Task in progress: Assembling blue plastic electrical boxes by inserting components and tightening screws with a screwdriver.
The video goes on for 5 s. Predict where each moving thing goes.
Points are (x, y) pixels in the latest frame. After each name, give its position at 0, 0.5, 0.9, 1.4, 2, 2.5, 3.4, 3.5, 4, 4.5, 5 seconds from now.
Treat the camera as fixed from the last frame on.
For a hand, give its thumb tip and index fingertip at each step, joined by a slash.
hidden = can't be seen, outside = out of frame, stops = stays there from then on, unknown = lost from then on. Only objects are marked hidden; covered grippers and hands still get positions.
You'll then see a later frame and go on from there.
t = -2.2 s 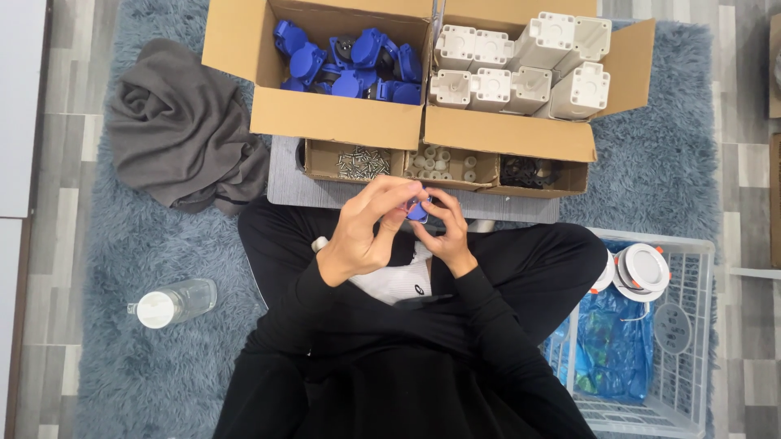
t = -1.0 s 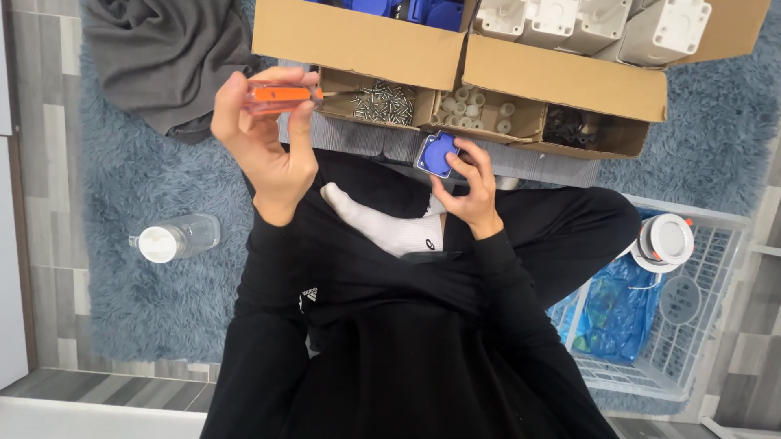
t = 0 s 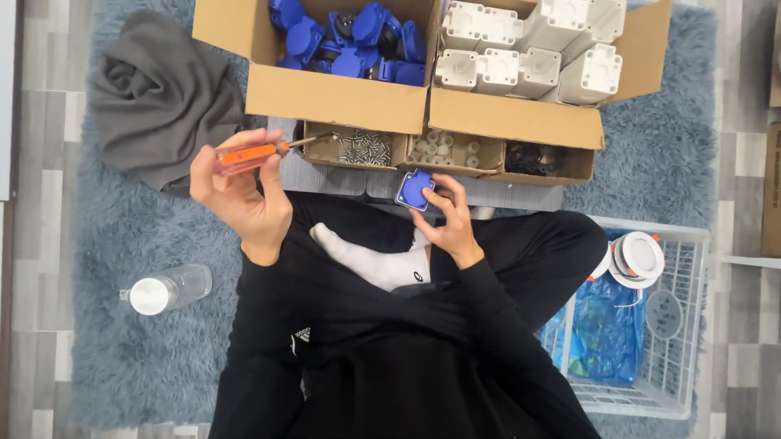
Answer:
orange-handled screwdriver: (269, 150) (265, 167) (259, 171) (264, 176) (254, 183) (276, 184) (295, 187) (295, 187) (344, 191) (370, 174) (399, 181)
small metal screw: (334, 135) (340, 138) (357, 143) (362, 155) (380, 166) (403, 189) (407, 201) (404, 202) (405, 213) hidden hidden
left hand: (273, 152)/(199, 144) (271, 165)/(186, 166) (261, 164)/(169, 167) (264, 173)/(171, 171) (238, 181)/(138, 179) (252, 182)/(162, 165) (296, 189)/(196, 161) (299, 189)/(198, 161) (352, 202)/(291, 160) (383, 184)/(339, 140) (418, 195)/(409, 159)
right hand: (412, 207)/(423, 187) (406, 202)/(431, 186) (404, 202)/(430, 185) (367, 160)/(356, 145) (378, 176)/(383, 163) (397, 195)/(407, 184) (399, 209)/(416, 176) (420, 198)/(432, 175) (419, 202)/(414, 183) stops

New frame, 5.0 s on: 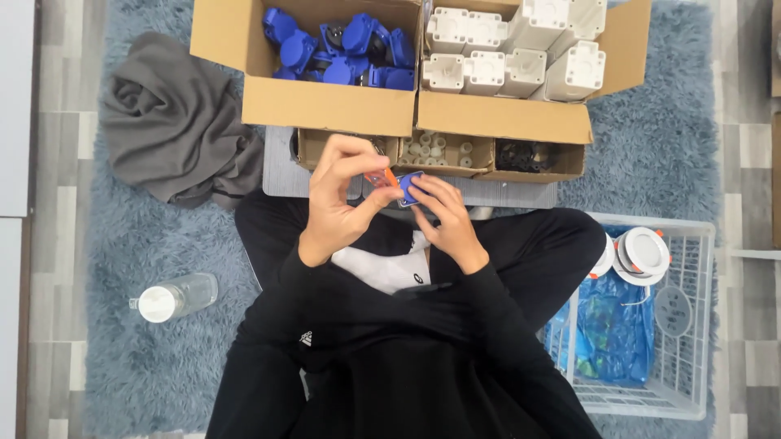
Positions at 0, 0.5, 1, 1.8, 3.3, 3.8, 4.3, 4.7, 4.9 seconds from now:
orange-handled screwdriver: (383, 178) (388, 181) (391, 185) (396, 185) (394, 188) (398, 191) stops
left hand: (402, 192)/(390, 157) (405, 191)/(401, 157) (411, 197)/(403, 160) (394, 186)/(409, 159) (389, 191)/(407, 164) (396, 192)/(415, 169) (407, 203)/(413, 163) (400, 194)/(419, 164) (416, 202)/(421, 166)

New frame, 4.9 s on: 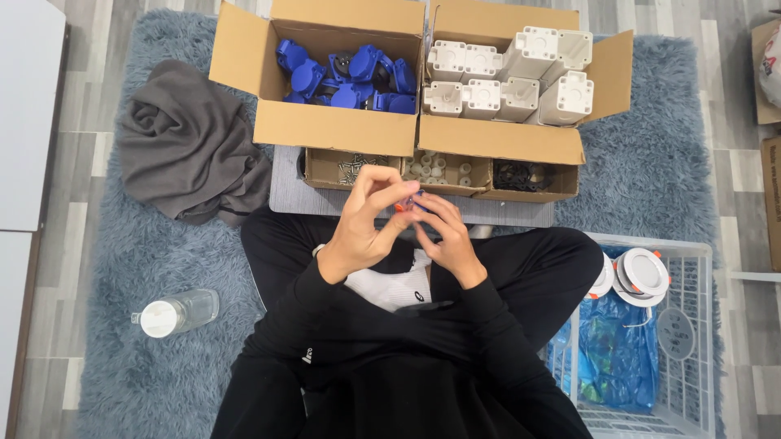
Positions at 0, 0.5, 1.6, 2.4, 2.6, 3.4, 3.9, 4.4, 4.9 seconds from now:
orange-handled screwdriver: (403, 205) (406, 205) (406, 202) (401, 200) (400, 200) (400, 211) (404, 321) (406, 364) (406, 364)
white electrical box with blue lid: (414, 207) (414, 207) (412, 209) (410, 206) (412, 205) (412, 209) (406, 191) (414, 222) (421, 295)
left hand: (417, 214)/(421, 180) (416, 211)/(425, 183) (407, 209)/(421, 181) (400, 204)/(418, 179) (410, 211)/(415, 178) (414, 216)/(418, 175) (409, 336)/(424, 303) (411, 311)/(415, 302) (405, 295)/(416, 263)
right hand: (414, 221)/(410, 208) (414, 221)/(412, 210) (411, 220)/(410, 208) (412, 219)/(409, 205) (410, 220)/(408, 207) (407, 221)/(409, 205) (396, 206)/(423, 178) (403, 230)/(424, 202) (413, 315)/(424, 282)

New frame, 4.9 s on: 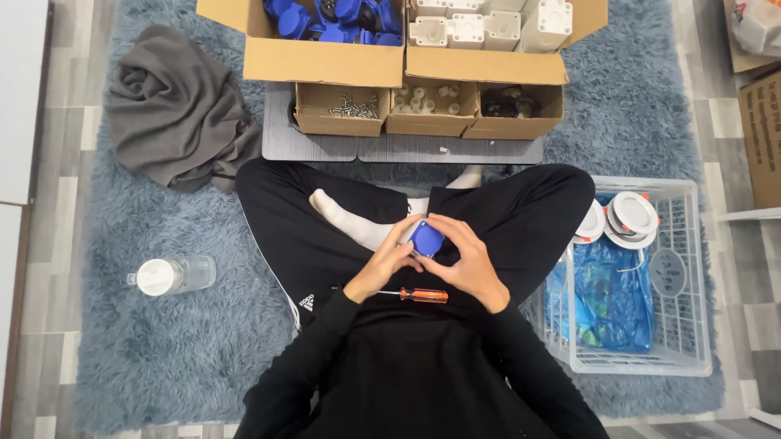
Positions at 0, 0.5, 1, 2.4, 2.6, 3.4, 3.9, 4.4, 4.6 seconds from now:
white electrical box with blue lid: (425, 239) (426, 245) (421, 250) (427, 259) (432, 260) (434, 258) (431, 253) (433, 258) (438, 255)
left hand: (410, 242)/(418, 214) (414, 256)/(415, 228) (415, 258)/(413, 249) (422, 262)/(425, 242) (433, 275)/(431, 241) (425, 267)/(429, 234) (426, 272)/(428, 236) (423, 251)/(433, 232) (431, 258)/(435, 231)
right hand: (418, 256)/(427, 220) (428, 265)/(433, 223) (418, 275)/(428, 228) (429, 284)/(438, 233) (447, 258)/(443, 230) (431, 275)/(436, 240) (439, 265)/(438, 234) (435, 274)/(437, 240) (440, 275)/(440, 244)

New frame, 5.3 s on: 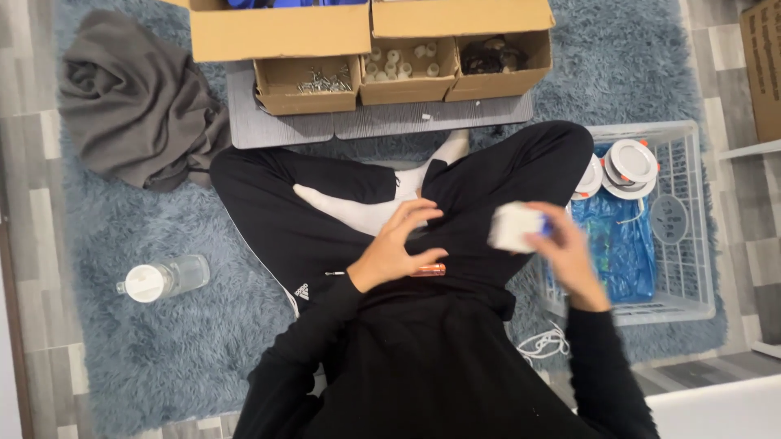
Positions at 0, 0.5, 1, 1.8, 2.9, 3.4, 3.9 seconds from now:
white electrical box with blue lid: (520, 228) (683, 251) (592, 287) (579, 292) hidden hidden hidden
blue socket cover with black terminal core: hidden hidden hidden hidden outside outside (344, 39)
left hand: (444, 253)/(442, 213) (411, 226)/(409, 202) (412, 220)/(408, 200) (406, 223)/(405, 201) outside outside (377, 61)/(355, 7)
right hand: (522, 239)/(528, 207) (672, 261)/(697, 243) (585, 296)/(596, 277) (565, 296)/(577, 273) (548, 108)/(553, 109) (572, 76)/(576, 71) (501, 33)/(500, 56)

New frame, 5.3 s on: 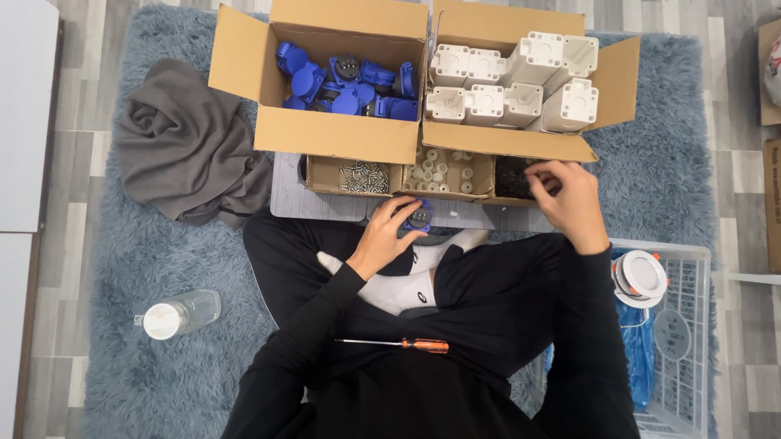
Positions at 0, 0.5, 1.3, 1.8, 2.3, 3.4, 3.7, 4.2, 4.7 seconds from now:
black rubber gasket: (537, 180) (522, 207) (438, 227) (436, 238) (428, 226) (418, 210) (416, 215) stops
left hand: (425, 231)/(422, 203) (433, 236)/(424, 204) (439, 253)/(434, 231) (428, 247)/(431, 249) (414, 234)/(419, 236) (404, 213)/(408, 214) (405, 221)/(408, 220) (407, 225)/(408, 225) (415, 229)/(406, 214)
right hand: (533, 181)/(529, 173) (532, 210)/(532, 203) (457, 237)/(455, 225) (445, 249)/(444, 235) (438, 237)/(440, 234) (426, 216)/(424, 213) (427, 223)/(425, 220) (429, 228)/(426, 226) (428, 230)/(426, 228)

